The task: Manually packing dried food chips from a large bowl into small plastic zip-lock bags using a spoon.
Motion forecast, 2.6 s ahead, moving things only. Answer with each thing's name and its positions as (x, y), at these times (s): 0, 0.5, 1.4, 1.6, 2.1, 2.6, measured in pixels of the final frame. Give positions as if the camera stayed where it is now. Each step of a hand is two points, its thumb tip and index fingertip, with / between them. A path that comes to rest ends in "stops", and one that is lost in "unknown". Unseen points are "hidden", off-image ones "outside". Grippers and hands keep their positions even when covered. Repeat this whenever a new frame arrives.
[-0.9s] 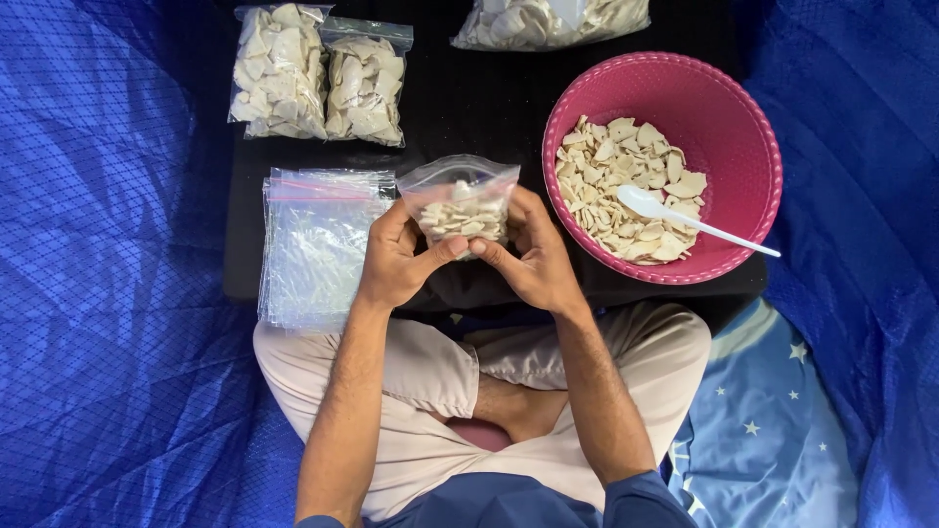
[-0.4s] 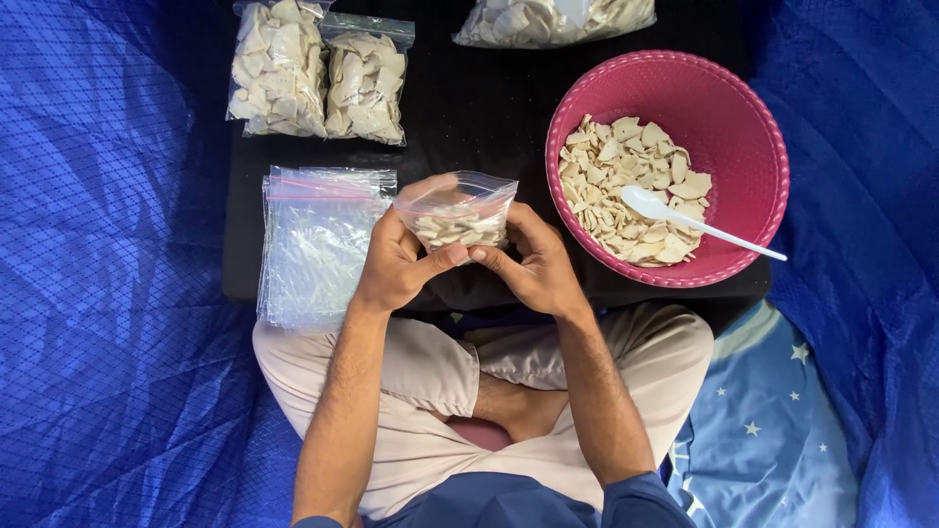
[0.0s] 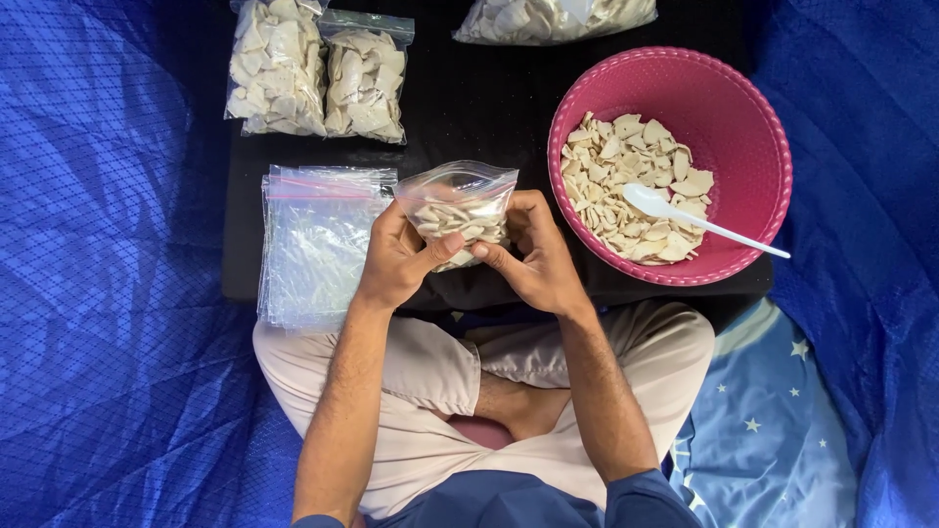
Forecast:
small clear zip-lock bag partly filled with chips: (459, 214) (461, 216) (467, 196) (477, 182) (471, 203) (461, 212)
left hand: (464, 245)/(453, 200) (465, 245)/(452, 183) (465, 227)/(438, 163) (481, 243)/(460, 193) (467, 244)/(452, 195) (458, 251)/(450, 198)
right hand: (475, 247)/(491, 208) (478, 245)/(486, 197) (484, 238)/(488, 206) (505, 219)/(501, 188) (484, 241)/(490, 204) (483, 243)/(484, 210)

